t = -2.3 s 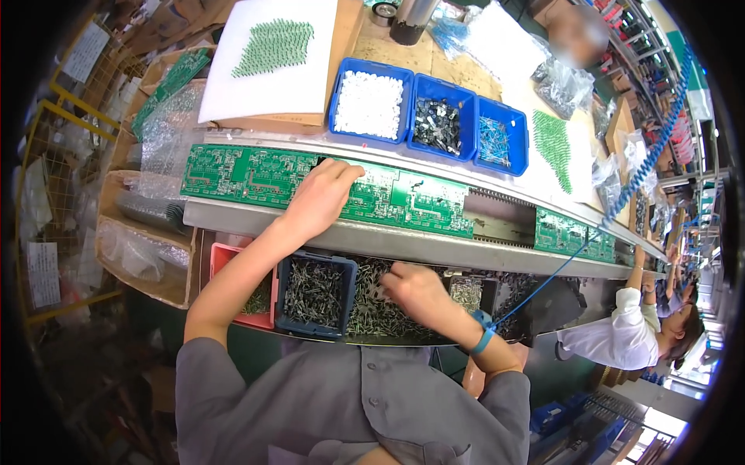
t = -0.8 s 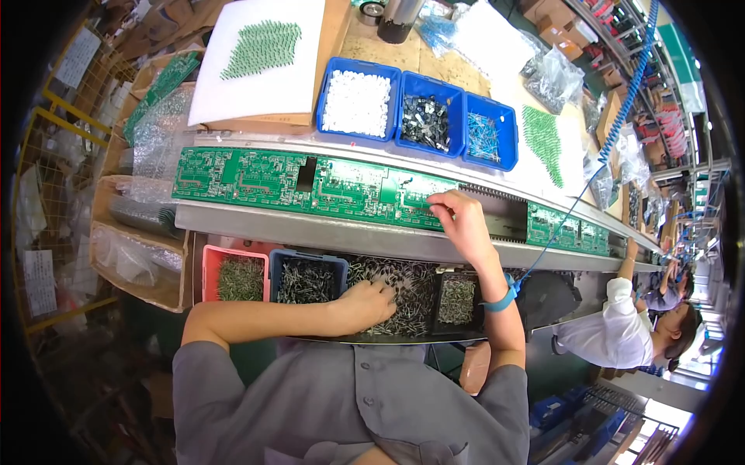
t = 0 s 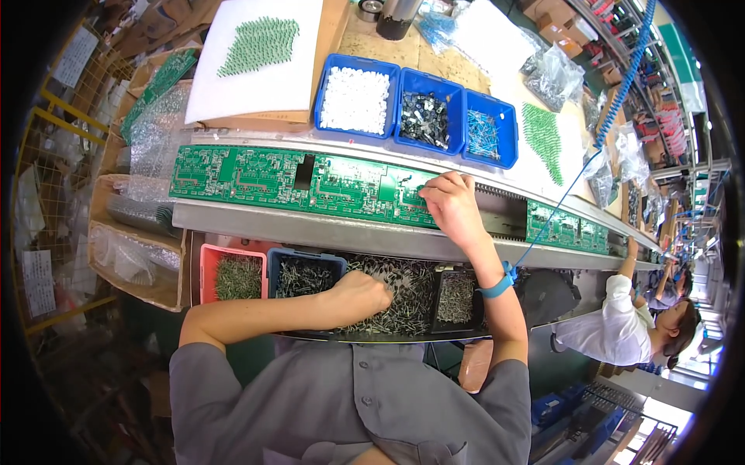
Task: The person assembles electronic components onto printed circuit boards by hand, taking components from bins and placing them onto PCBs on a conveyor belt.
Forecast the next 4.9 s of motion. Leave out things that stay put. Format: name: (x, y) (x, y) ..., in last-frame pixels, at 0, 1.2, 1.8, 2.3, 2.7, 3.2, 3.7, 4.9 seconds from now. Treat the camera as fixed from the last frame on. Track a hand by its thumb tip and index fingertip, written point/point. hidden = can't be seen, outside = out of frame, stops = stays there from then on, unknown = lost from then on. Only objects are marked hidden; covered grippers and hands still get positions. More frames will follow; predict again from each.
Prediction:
small black capacitor: (392, 296) (352, 174) (357, 176) hidden hidden hidden hidden hidden
small black capacitor: hidden hidden (371, 287) (417, 224) (418, 190) (413, 189) (415, 189) hidden
left hand: (368, 302)/(370, 299) (340, 183)/(348, 171) (345, 184)/(354, 176) (372, 297)/(374, 291) (372, 303)/(372, 299) (381, 307)/(380, 304) (379, 306)/(377, 302) (347, 184)/(353, 175)
right hand: (429, 200)/(423, 194) (378, 303)/(374, 299) (384, 300)/(377, 295) (427, 237)/(419, 221) (427, 194)/(423, 191) (423, 198)/(416, 194) (421, 197)/(418, 190) (387, 301)/(384, 298)

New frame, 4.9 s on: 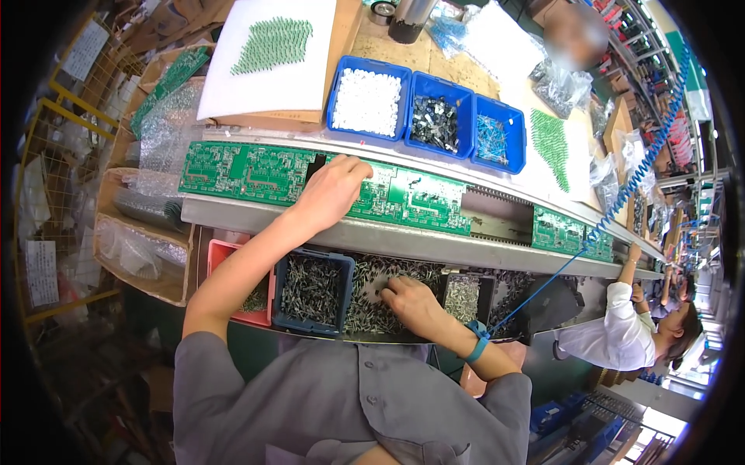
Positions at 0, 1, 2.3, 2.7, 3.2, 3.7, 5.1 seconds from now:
small black capacitor: hidden (392, 282) (419, 190) (422, 192) hidden hidden hidden
left hand: (357, 185)/(364, 177) (361, 191)/(371, 182) (381, 309)/(383, 307) (381, 310)/(385, 307) (328, 287)/(333, 283) (336, 278)/(331, 271) (322, 284)/(328, 275)
right hand: (393, 303)/(390, 299) (406, 289)/(399, 282) (428, 200)/(423, 192) (426, 202)/(425, 188) (462, 275)/(465, 271) (427, 297)/(430, 294) (346, 314)/(340, 303)

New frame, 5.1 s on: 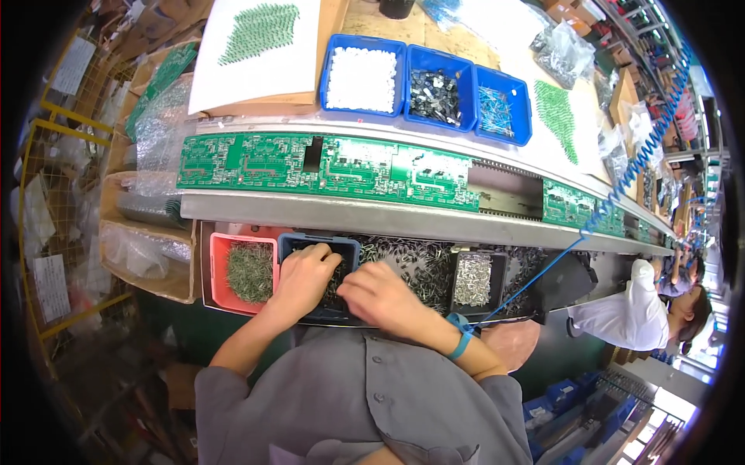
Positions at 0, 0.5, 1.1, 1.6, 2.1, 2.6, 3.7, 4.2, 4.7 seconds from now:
black leaded component: (341, 292) (467, 177) (461, 176) (460, 178) (454, 177) hidden hidden hidden hidden
black leaded component: hidden hidden (334, 267) (344, 234) (382, 161) (382, 159) (379, 162) (376, 161) hidden
small silver component: hidden hidden hidden hidden hidden hidden hidden (472, 275) (453, 202)
left hand: (329, 270)/(334, 260) (332, 267)/(334, 262) (330, 271)/(331, 264) (337, 236)/(341, 226) (375, 165)/(376, 156) (376, 164)/(377, 155) (374, 165)/(375, 156) (369, 170)/(374, 161) (467, 298)/(464, 294)
right hand: (354, 299)/(347, 289) (468, 182)/(469, 174) (466, 180)/(465, 174) (465, 184)/(461, 176) (461, 183)/(457, 177) (467, 200)/(467, 188) (469, 287)/(467, 283) (477, 279)/(476, 277) (460, 206)/(458, 201)

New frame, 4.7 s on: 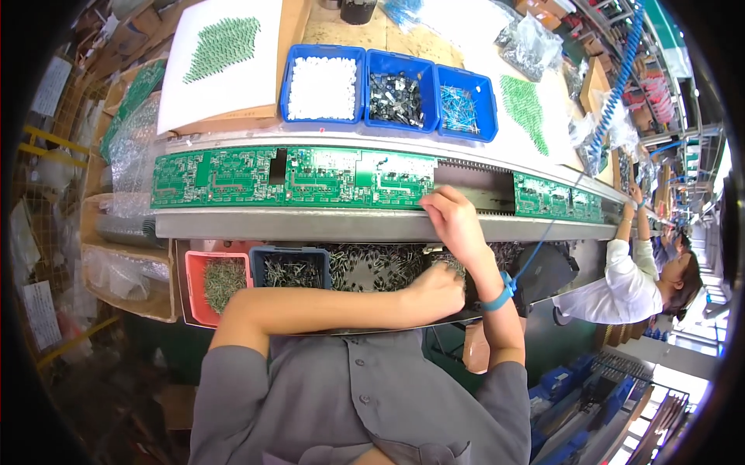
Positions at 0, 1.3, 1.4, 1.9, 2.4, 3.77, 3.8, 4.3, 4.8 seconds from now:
small silver component: hidden (463, 275) (436, 252) (314, 189) (314, 189) hidden hidden hidden hidden
small silver component: hidden hidden hidden hidden hidden (399, 260) (387, 247) (320, 194) (319, 191)
left hand: (444, 297)/(442, 294) (444, 284)/(441, 280) (413, 263)/(413, 257) (304, 197)/(308, 191) (303, 202)/(310, 192) (394, 266)/(393, 263) (382, 252)/(380, 248) (315, 197)/(314, 192) (308, 202)/(314, 192)
right hand: (430, 206)/(426, 201) (461, 253)/(458, 247) (456, 280)/(455, 273) (450, 286)/(449, 283) (448, 288)/(448, 283) (440, 288)/(441, 281) (442, 289)/(443, 281) (446, 286)/(448, 284) (451, 283)/(451, 278)

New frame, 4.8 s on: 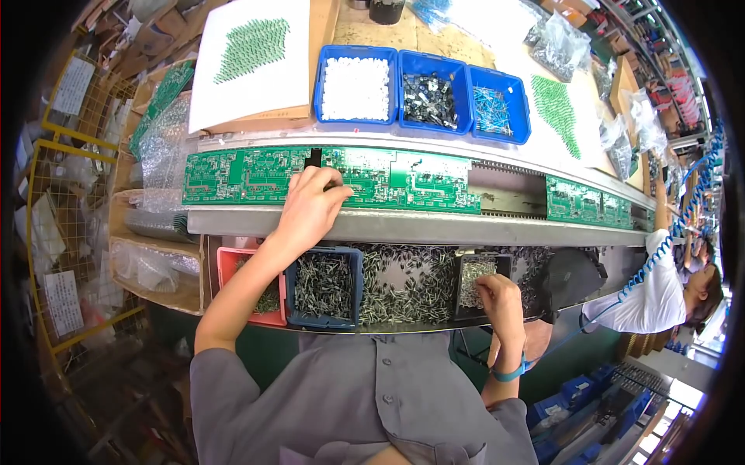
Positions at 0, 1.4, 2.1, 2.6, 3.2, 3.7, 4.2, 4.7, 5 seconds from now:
small silver component: hidden (475, 287) (460, 238) (427, 197) (429, 198) hidden hidden hidden hidden
small green component: hidden hidden (260, 275) (255, 272) (262, 246) (354, 200) (372, 196) stops
left hand: (341, 203)/(347, 193) (262, 282)/(260, 279) (255, 278)/(254, 272) (249, 275)/(249, 269) (256, 250)/(257, 240) (346, 202)/(348, 195) (366, 197)/(367, 193) stops
right hand: (480, 287)/(481, 282) (477, 286)/(480, 284) (466, 245)/(464, 234) (436, 208)/(430, 201) (440, 208)/(432, 199) (530, 250)/(530, 245) (512, 289)/(512, 283) (514, 288)/(513, 283) (517, 284)/(516, 277)

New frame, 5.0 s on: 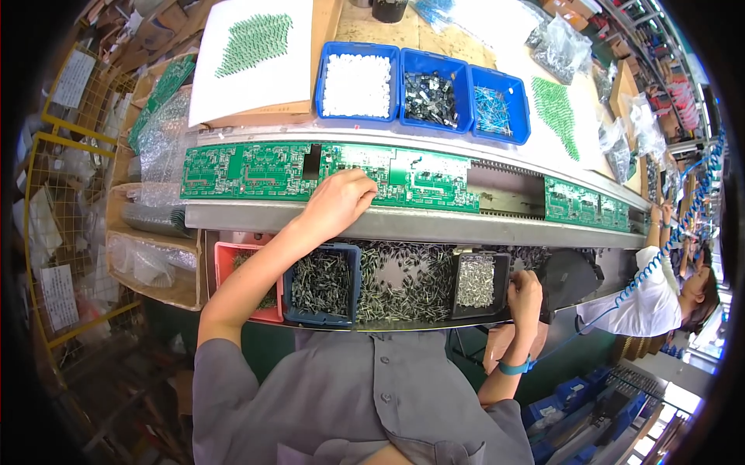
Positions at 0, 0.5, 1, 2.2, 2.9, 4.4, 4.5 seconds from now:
small black component: (510, 278) (511, 278) (459, 212) (392, 189) (389, 192) hidden hidden
small black component: hidden hidden hidden hidden hidden (525, 249) (495, 222)
left hand: (372, 195)/(370, 192) (372, 198)/(371, 195) (364, 200)/(366, 192) (262, 282)/(263, 275) (258, 279)/(258, 269) (249, 273)/(248, 267) (250, 272)/(249, 267)
right hand: (514, 284)/(513, 278) (515, 284)/(515, 275) (464, 218)/(462, 209) (399, 189)/(392, 187) (396, 194)/(388, 192) (524, 255)/(527, 245) (498, 228)/(499, 220)

